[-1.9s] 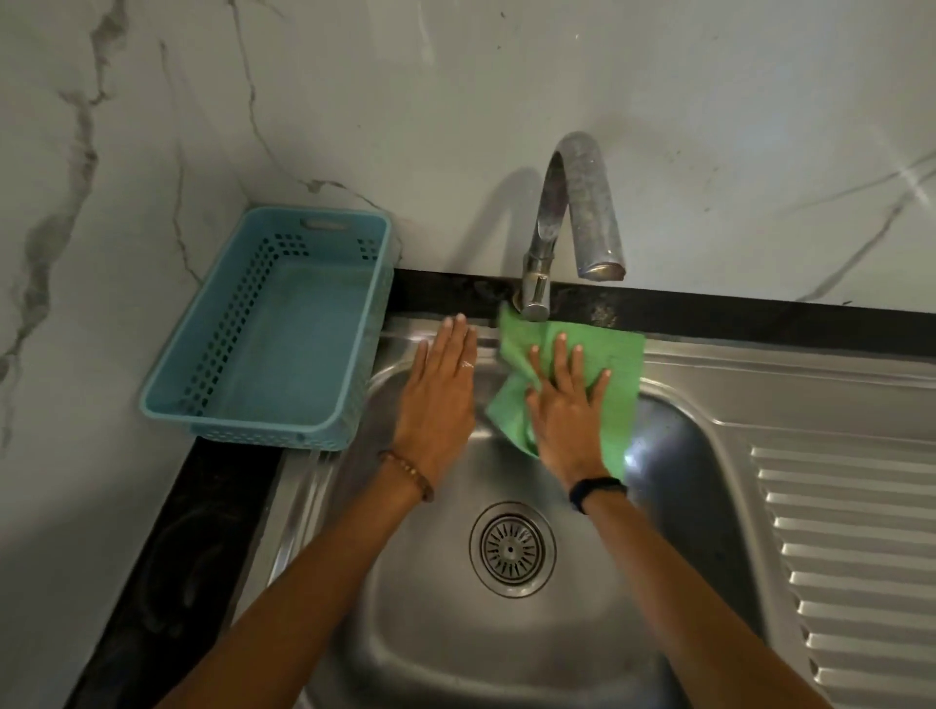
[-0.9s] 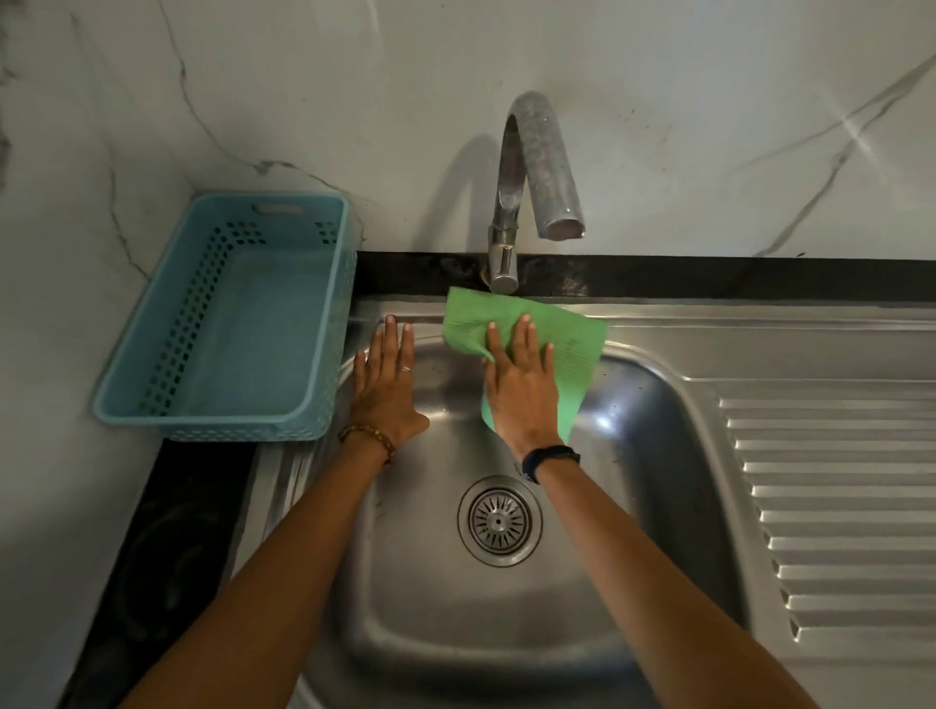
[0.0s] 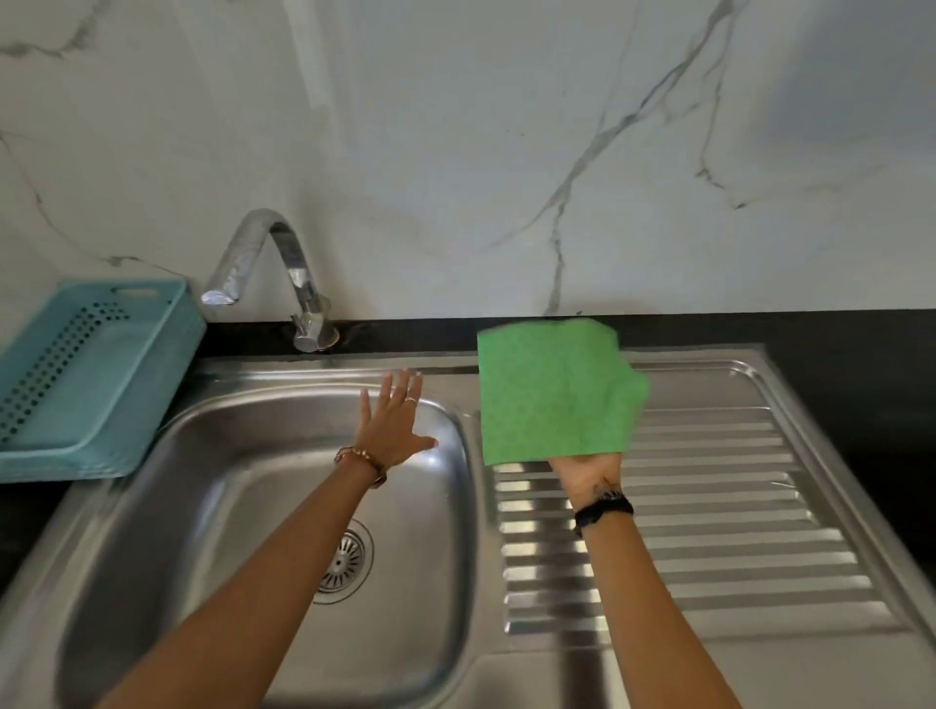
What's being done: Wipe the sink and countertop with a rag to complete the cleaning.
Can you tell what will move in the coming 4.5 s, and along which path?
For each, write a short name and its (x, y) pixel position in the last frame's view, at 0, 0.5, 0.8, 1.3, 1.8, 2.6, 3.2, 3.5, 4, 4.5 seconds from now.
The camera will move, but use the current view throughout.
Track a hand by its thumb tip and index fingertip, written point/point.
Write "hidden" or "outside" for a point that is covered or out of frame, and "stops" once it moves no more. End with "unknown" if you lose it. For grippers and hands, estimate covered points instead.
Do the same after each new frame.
green cleaning rag: (557, 390) (541, 399) (508, 393) (481, 389) (629, 395) (702, 393) (675, 385) (748, 396) stops
left hand: (437, 434)/(414, 371) (423, 408)/(409, 354) (415, 403)/(411, 364) (412, 395)/(419, 330) (520, 448)/(488, 379) (648, 459)/(592, 400) (643, 458)/(587, 405) (681, 454)/(668, 399) (728, 478)/(690, 413) (728, 479)/(686, 414)
right hand: (607, 407)/(569, 389) (498, 404)/(534, 362) (453, 405)/(486, 360) (440, 411)/(440, 375) (586, 399)/(601, 371) (679, 398)/(672, 368) (661, 401)/(648, 371) (729, 414)/(731, 389) (715, 398)/(736, 360) (719, 408)/(732, 370)

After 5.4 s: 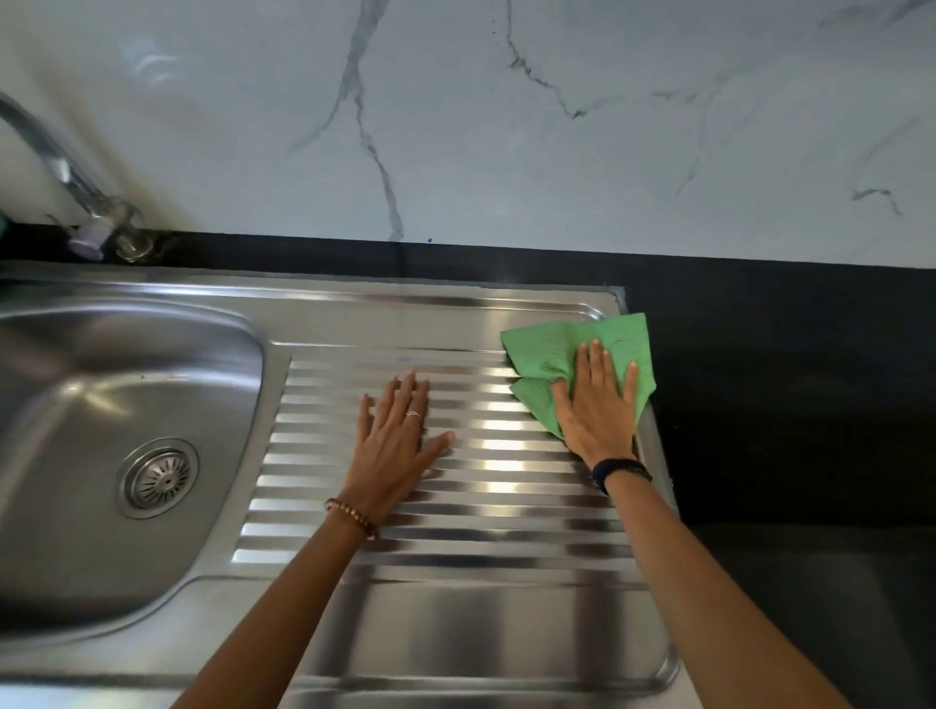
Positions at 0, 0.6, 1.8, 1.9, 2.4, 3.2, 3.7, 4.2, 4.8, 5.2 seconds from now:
green cleaning rag: (584, 373) (364, 370) (570, 389) (576, 409) (545, 414) (319, 398) (574, 412) (579, 444) (322, 410) (321, 436)
left hand: (455, 429)/(422, 370) (326, 458)/(243, 387) (479, 487)/(453, 413) (478, 486)/(453, 412) (351, 482)/(280, 425) (346, 491)/(233, 431) (506, 515)/(471, 439) (386, 514)/(333, 440) (325, 524)/(241, 453) (337, 534)/(253, 463)
right hand: (560, 376)/(588, 344) (324, 370)/(356, 330) (555, 396)/(568, 357) (560, 414)/(578, 374) (505, 407)/(531, 375) (292, 425)/(272, 387) (559, 426)/(553, 385) (549, 448)/(566, 403) (272, 437)/(276, 396) (287, 474)/(273, 428)

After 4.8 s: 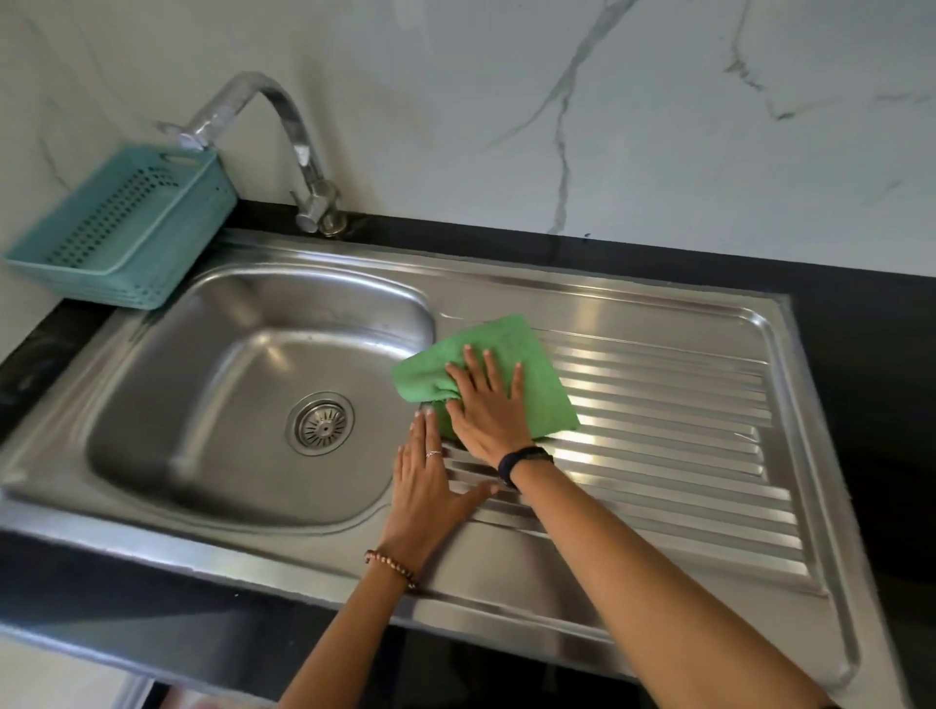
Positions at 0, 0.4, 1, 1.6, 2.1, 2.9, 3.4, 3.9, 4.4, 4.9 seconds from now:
green cleaning rag: (490, 379) (493, 400) (744, 455) (706, 465) (482, 396) (693, 469) (758, 510) (586, 480) (459, 437) (600, 481)
left hand: (497, 477)/(429, 404) (509, 487)/(450, 412) (660, 540)/(643, 466) (578, 517)/(527, 438) (496, 509)/(402, 437) (669, 565)/(624, 473) (644, 564)/(611, 479) (492, 525)/(435, 449) (466, 537)/(392, 448) (596, 588)/(545, 484)
right hand: (449, 396)/(449, 362) (464, 429)/(452, 388) (724, 464)/(720, 419) (664, 459)/(677, 415) (440, 415)/(441, 371) (654, 486)/(643, 442) (725, 516)/(745, 472) (540, 487)/(557, 437) (429, 480)/(418, 431) (569, 513)/(565, 462)

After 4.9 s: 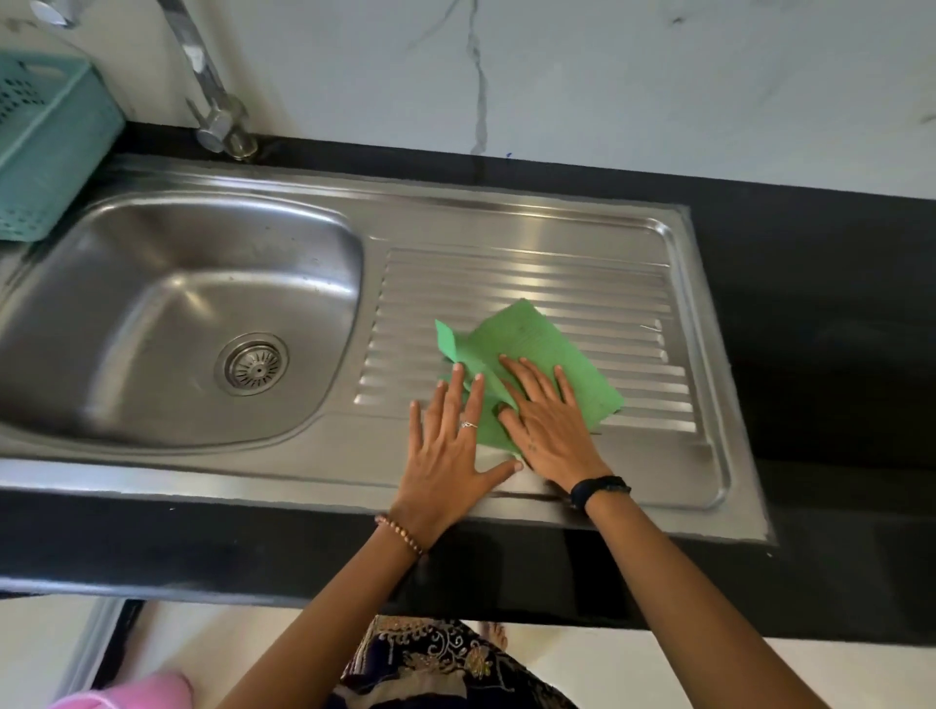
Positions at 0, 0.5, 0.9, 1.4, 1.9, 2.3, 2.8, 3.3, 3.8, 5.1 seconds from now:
green cleaning rag: (526, 373) (669, 412) (554, 400) (385, 372) (575, 403) (672, 432) (557, 433) (395, 385) (480, 435) (359, 455)
left hand: (524, 456)/(474, 371) (525, 465)/(513, 403) (422, 456)/(363, 402) (413, 475)/(324, 408) (558, 508)/(516, 421) (585, 531)/(563, 445) (427, 508)/(375, 407) (384, 495)/(293, 407) (463, 497)/(398, 410) (235, 480)/(226, 419)
right hand: (500, 403)/(495, 360) (650, 420)/(666, 383) (512, 417)/(520, 373) (363, 420)/(340, 380) (555, 447)/(537, 403) (653, 461)/(646, 413) (509, 455)/(529, 402) (360, 432)/(348, 383) (468, 483)/(428, 460) (306, 484)/(319, 439)

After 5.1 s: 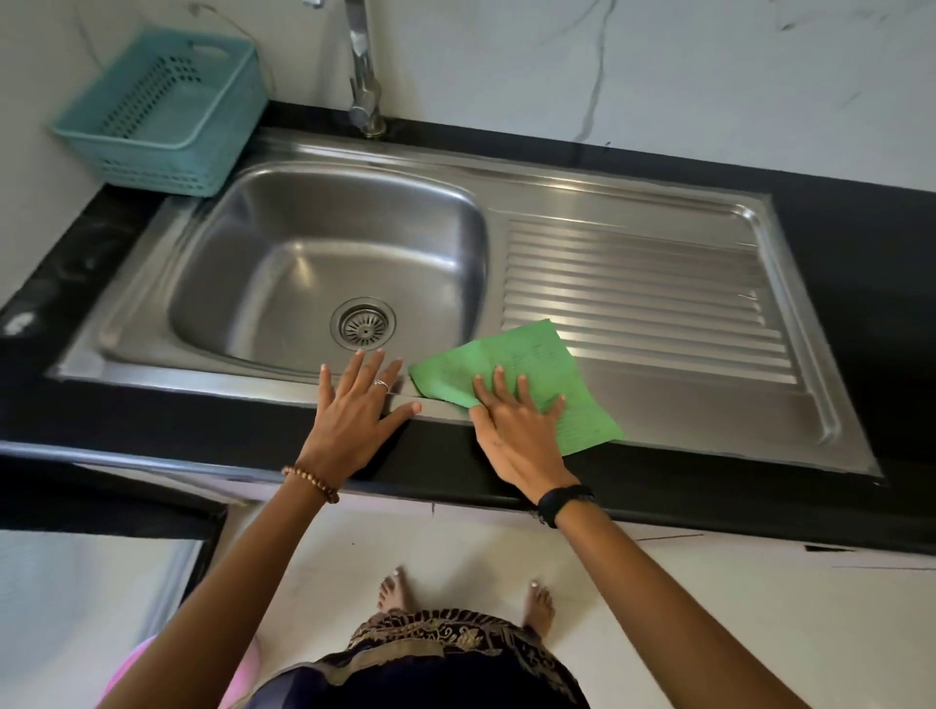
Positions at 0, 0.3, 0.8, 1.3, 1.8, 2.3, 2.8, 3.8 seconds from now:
green cleaning rag: (518, 384) (498, 382) (504, 310) (463, 357) (418, 377) (354, 387) (376, 385) (190, 363)
left hand: (415, 399)/(398, 351) (371, 395)/(361, 354) (373, 392)/(364, 357) (370, 389)/(359, 352) (275, 365)/(277, 345) (235, 365)/(245, 354) (229, 363)/(239, 356) (121, 298)/(146, 264)
right hand: (476, 405)/(476, 372) (476, 410)/(457, 377) (451, 336)/(447, 337) (434, 366)/(425, 358) (396, 411)/(374, 370) (321, 391)/(295, 367) (338, 397)/(321, 374) (139, 349)/(156, 314)

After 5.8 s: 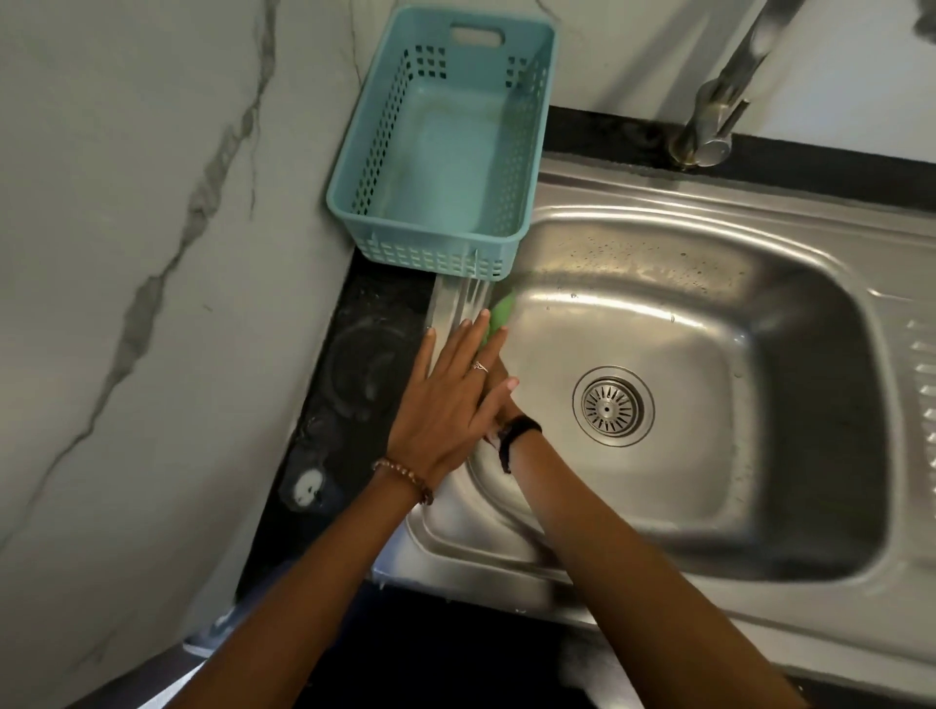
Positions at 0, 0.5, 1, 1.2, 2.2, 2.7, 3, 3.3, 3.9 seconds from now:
green cleaning rag: hidden (504, 476) (591, 522) (717, 552) (818, 551) (735, 551) (827, 486) (843, 501) (830, 403)
left hand: (508, 380)/(500, 321) (470, 388)/(499, 328) (474, 394)/(489, 361) (476, 400)/(497, 365) (665, 520)/(654, 480) (690, 536)/(667, 494) (690, 540)/(678, 562) (838, 576)/(782, 565) (880, 491)/(870, 491)

